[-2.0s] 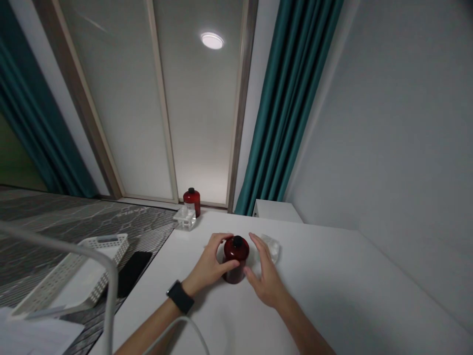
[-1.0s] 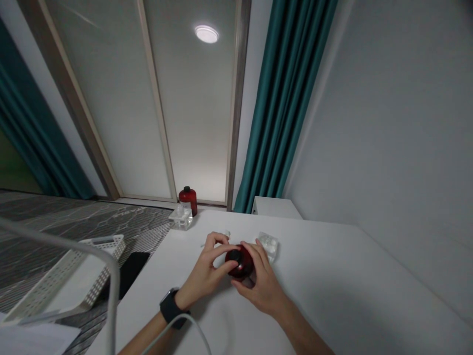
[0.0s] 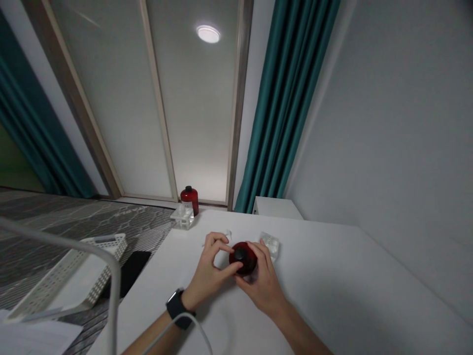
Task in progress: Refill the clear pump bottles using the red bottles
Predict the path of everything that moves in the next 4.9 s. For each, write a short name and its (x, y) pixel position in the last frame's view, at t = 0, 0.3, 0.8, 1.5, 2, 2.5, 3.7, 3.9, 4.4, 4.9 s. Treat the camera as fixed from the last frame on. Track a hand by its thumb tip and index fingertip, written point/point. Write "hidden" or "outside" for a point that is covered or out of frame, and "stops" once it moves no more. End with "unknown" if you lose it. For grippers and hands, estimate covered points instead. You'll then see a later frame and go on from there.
left hand: (239, 261)/(234, 252) (236, 260)/(244, 248) (236, 260)/(234, 250) (235, 260)/(242, 249) (234, 257)/(239, 256) (235, 258)/(243, 254) (235, 258)/(242, 250) (235, 258)/(244, 251) (237, 261)/(244, 252) (236, 259)/(240, 248)

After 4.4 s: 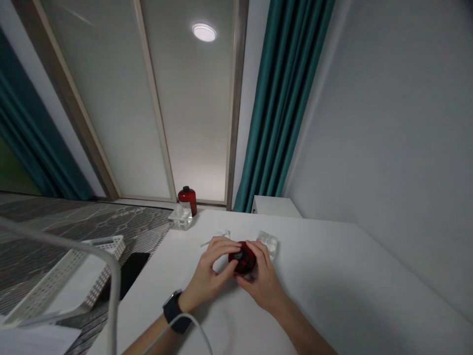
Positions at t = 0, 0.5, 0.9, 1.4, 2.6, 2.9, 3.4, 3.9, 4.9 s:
black bottle cap: (238, 254) (237, 253) (232, 251) (214, 238) hidden hidden hidden hidden hidden
left hand: (235, 260)/(241, 251) (234, 258)/(238, 247) (231, 256)/(232, 247) (214, 243)/(218, 236) (232, 260)/(236, 237) (239, 268)/(241, 240) (233, 263)/(236, 242) (233, 267)/(237, 243) (246, 275)/(238, 238)
right hand: (239, 272)/(246, 243) (239, 272)/(245, 244) (239, 273)/(246, 243) (241, 271)/(248, 242) (242, 269)/(249, 238) (238, 272)/(247, 237) (269, 247)/(272, 227) (264, 252)/(267, 233) (260, 256)/(265, 232)

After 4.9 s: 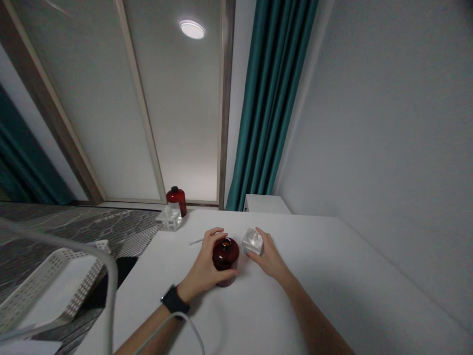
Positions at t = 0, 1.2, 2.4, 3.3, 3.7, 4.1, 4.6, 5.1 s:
red bottle: (225, 259) (214, 257) (223, 267) (226, 270) (226, 268) (226, 269) stops
clear square bottle: (253, 243) (241, 256) (254, 277) stops
left hand: (235, 270)/(228, 235) (223, 258)/(214, 233) (230, 287)/(230, 246) (236, 294)/(236, 251) (236, 286)/(234, 250) (232, 281)/(233, 248) (237, 293)/(236, 251) (238, 293)/(238, 253)
right hand: (250, 252)/(255, 229) (231, 272)/(241, 236) (256, 287)/(266, 245) (255, 287)/(263, 242) (257, 285)/(262, 238) (258, 283)/(262, 246) (260, 287)/(263, 250) (258, 287)/(258, 250)

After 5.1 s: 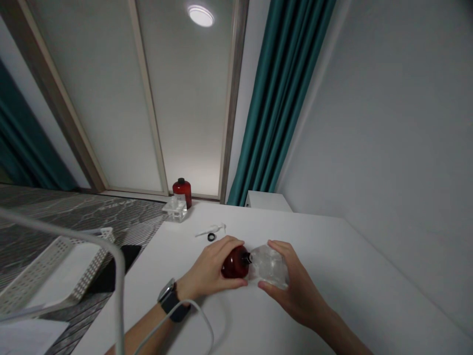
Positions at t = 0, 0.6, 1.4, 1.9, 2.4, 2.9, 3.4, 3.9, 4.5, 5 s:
clear square bottle: (269, 267) (269, 265) (267, 257) stops
left hand: (246, 284)/(246, 246) (246, 281)/(244, 244) (246, 277)/(241, 242) stops
right hand: (265, 279)/(267, 244) (264, 277)/(264, 242) (263, 271)/(260, 235) (261, 270)/(258, 234) stops

